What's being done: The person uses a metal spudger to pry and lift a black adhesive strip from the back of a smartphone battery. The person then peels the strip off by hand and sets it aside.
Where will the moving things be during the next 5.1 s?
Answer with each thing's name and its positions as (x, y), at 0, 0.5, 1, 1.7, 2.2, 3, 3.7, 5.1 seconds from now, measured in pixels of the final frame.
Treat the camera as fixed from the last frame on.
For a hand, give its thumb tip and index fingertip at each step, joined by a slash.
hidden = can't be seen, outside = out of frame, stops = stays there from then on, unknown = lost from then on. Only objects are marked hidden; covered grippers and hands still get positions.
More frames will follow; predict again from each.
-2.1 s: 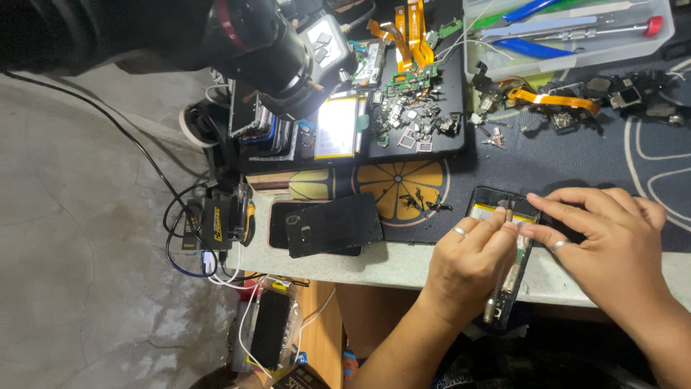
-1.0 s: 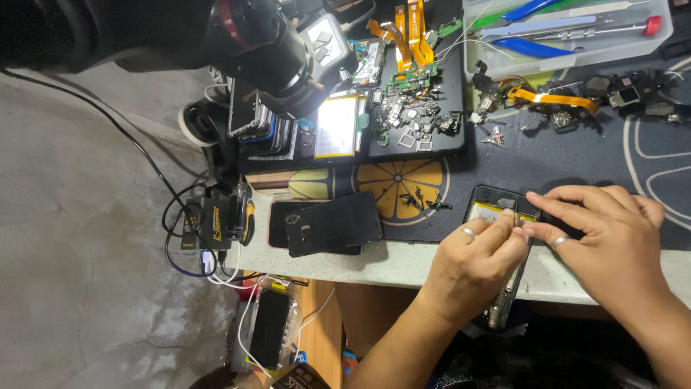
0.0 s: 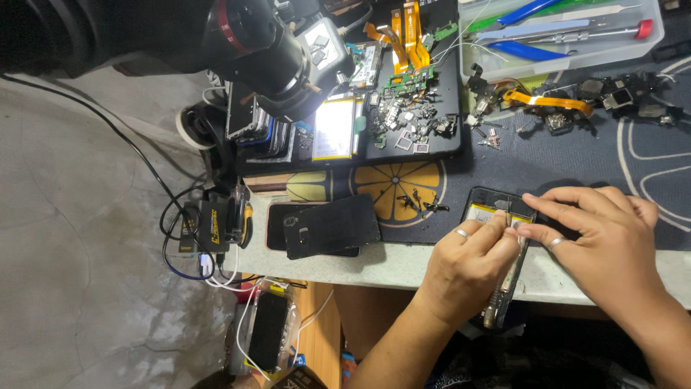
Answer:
metal spudger: (498, 281) (498, 283) (502, 282) (497, 276) (493, 273) stops
black adhesive strip: hidden hidden hidden (505, 204) (498, 194) (499, 194) (529, 185) hidden
left hand: (510, 246)/(510, 236) (513, 248)/(513, 239) (515, 245)/(513, 237) (510, 241)/(509, 229) (504, 236)/(500, 224) (503, 235)/(495, 228) (501, 226)/(493, 226) (507, 237)/(503, 229)
right hand: (526, 234)/(530, 206) (528, 235)/(532, 205) (528, 233)/(534, 203) (529, 232)/(532, 203) (544, 214)/(512, 197) (535, 207)/(530, 204) (532, 188)/(539, 181) (527, 264)/(567, 214)

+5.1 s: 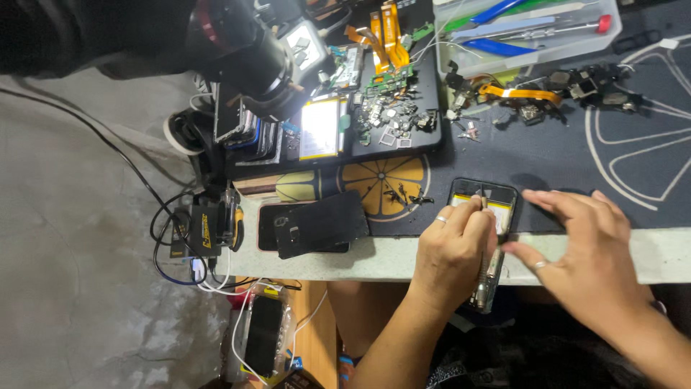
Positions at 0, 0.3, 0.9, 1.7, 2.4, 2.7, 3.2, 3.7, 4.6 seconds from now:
metal spudger: (482, 259) (488, 268) (493, 268) (498, 270) (500, 271) (498, 270) (493, 262) (477, 250) (482, 255)
left hand: (493, 225)/(488, 218) (503, 237)/(504, 217) (506, 231)/(502, 226) (509, 232)/(508, 221) (515, 237)/(512, 224) (512, 234)/(509, 220) (509, 235)/(512, 219) (505, 220)/(497, 220) (507, 224)/(498, 222)

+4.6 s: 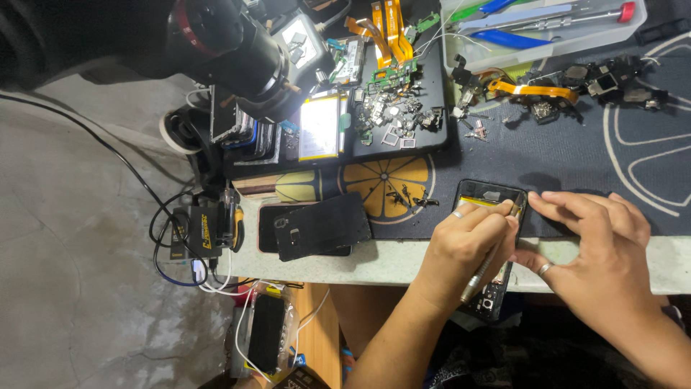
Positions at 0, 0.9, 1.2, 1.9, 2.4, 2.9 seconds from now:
metal spudger: (486, 260) (488, 264) (491, 263) (493, 264) (503, 271) (495, 262)
left hand: (512, 229)/(503, 227) (510, 227)/(506, 225) (513, 234)/(510, 224) (512, 230)/(508, 222) (521, 240)/(518, 227) (522, 226)/(512, 228)

